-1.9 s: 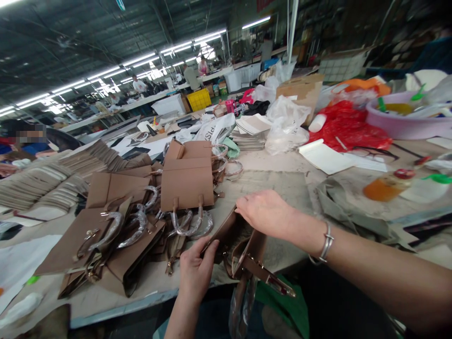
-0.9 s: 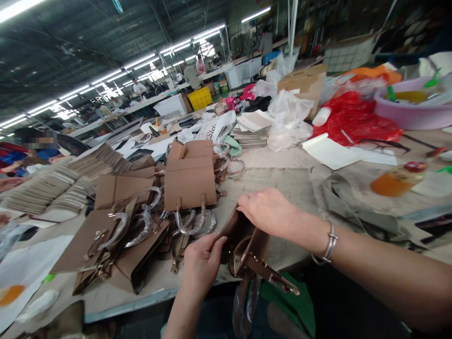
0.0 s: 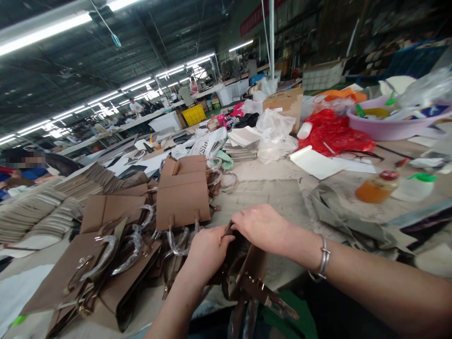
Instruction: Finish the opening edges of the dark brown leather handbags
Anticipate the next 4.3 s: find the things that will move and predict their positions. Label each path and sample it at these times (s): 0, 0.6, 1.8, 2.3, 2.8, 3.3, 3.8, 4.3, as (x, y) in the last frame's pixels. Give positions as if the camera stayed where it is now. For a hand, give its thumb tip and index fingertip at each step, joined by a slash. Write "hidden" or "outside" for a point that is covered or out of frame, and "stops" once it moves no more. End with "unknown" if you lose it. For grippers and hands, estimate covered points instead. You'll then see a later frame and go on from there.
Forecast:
dark brown leather handbag: (242, 264) (243, 263) (247, 263) (246, 256) (248, 254) (243, 262) stops
grey-green cloth: (343, 224) (343, 224) (343, 224) (343, 224) (333, 221) (280, 244) (282, 238) (284, 240)
left hand: (229, 237)/(231, 238) (229, 232)/(225, 247) (233, 230)/(228, 238) (234, 227)/(228, 237) (232, 238)/(224, 251) stops
right hand: (239, 224)/(241, 227) (247, 219)/(241, 211) (243, 215)/(243, 218) (268, 211)/(264, 198) (321, 204)/(314, 200) (233, 228)/(240, 233) (241, 214)/(242, 221) (238, 219)/(237, 227)

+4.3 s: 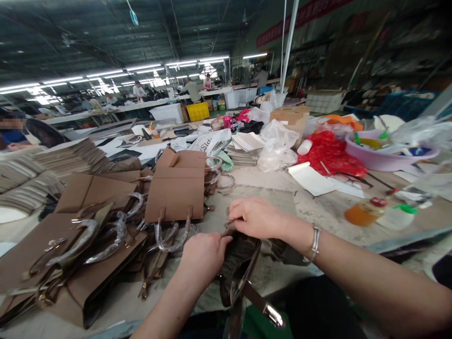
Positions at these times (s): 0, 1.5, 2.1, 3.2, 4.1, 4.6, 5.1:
grey-green cloth: (281, 250) (275, 250) (277, 237) (274, 249) (274, 249) (278, 241) (279, 250)
left hand: (227, 237)/(217, 251) (224, 234)/(215, 246) (225, 236)/(220, 236) (222, 232)/(217, 244) stops
right hand: (237, 222)/(235, 230) (238, 212)/(237, 219) (264, 200)/(258, 192) (242, 209)/(239, 211) (247, 212)/(234, 214) (264, 199)/(252, 205) (246, 217)/(240, 226)

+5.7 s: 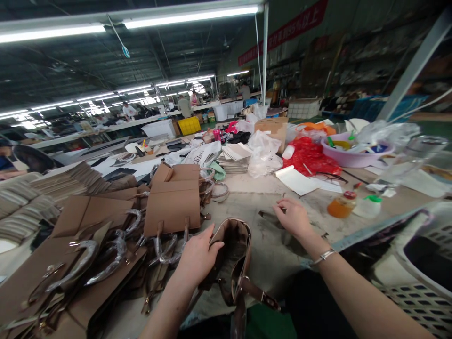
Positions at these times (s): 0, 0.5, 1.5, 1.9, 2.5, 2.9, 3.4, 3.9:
dark brown leather handbag: (230, 261) (219, 265) (216, 278) (222, 259) (223, 252) (223, 254) (222, 257) (223, 258)
grey-green cloth: (282, 243) (283, 224) (261, 235) stops
left hand: (219, 242)/(216, 225) (206, 243)/(204, 235) (192, 272)/(183, 233) (205, 256)/(215, 236) (212, 229)/(216, 223) (212, 229)/(211, 232) (212, 235)/(218, 234) (215, 239)/(220, 230)
right hand: (275, 207)/(275, 210) (292, 199)/(291, 195) (258, 257)/(245, 218) (244, 236)/(224, 220) (232, 228)/(227, 217) (234, 227)/(227, 229) (235, 230)/(222, 228) (234, 232)/(223, 232)

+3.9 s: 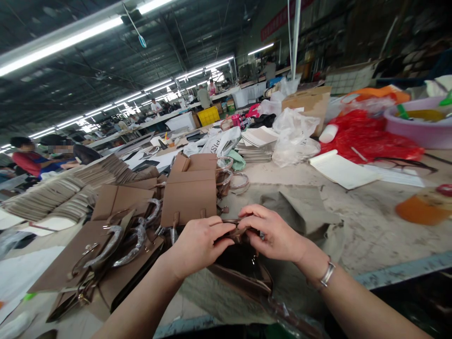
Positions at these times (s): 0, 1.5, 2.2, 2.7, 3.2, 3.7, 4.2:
left hand: (230, 240)/(236, 230) (231, 232)/(226, 238) (231, 228)/(229, 238) (232, 237)/(229, 244) (232, 233)/(239, 232) (232, 232)/(233, 238) (229, 226)/(230, 234)
right hand: (255, 234)/(240, 232) (246, 233)/(239, 236) (244, 230)/(237, 213) (249, 230)/(242, 231) (248, 230)/(242, 236) (249, 228)/(238, 219) (240, 227)/(239, 229)

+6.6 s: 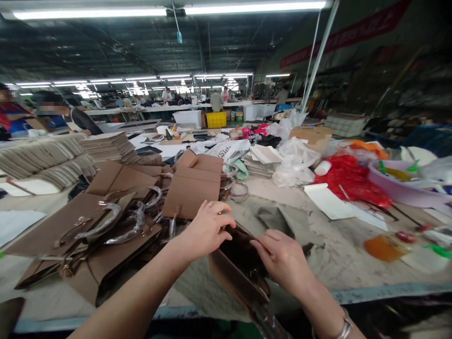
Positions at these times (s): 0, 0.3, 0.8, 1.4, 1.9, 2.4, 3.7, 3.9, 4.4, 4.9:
dark brown leather handbag: (239, 264) (238, 265) (237, 267) (239, 263) (242, 276) (244, 275) (248, 273) stops
left hand: (229, 236)/(232, 231) (235, 233)/(234, 235) (239, 228)/(234, 231) (235, 233)/(235, 220) (226, 239)/(238, 231) (239, 230)/(238, 234) (232, 234)/(231, 232) (235, 232)/(236, 232) (236, 228)/(234, 232) (233, 233)/(233, 232)
right hand: (256, 241)/(261, 252) (256, 243)/(262, 255) (255, 241)/(262, 257) (245, 232)/(251, 238) (253, 244)/(258, 252) (253, 246)/(257, 253) (250, 234)/(255, 243) (250, 235)/(255, 242) (249, 235)/(255, 242) (254, 236)/(249, 236)

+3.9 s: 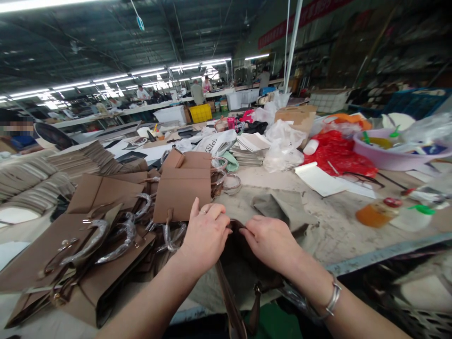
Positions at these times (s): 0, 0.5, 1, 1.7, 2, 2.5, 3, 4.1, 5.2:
right hand: (243, 229)/(250, 235) (243, 229)/(250, 234) (247, 230)/(243, 229) (244, 232)/(241, 232) (244, 226)/(243, 231) (244, 229)/(241, 212) (239, 228)/(250, 231) (240, 230)/(242, 221) (238, 226)/(239, 223)

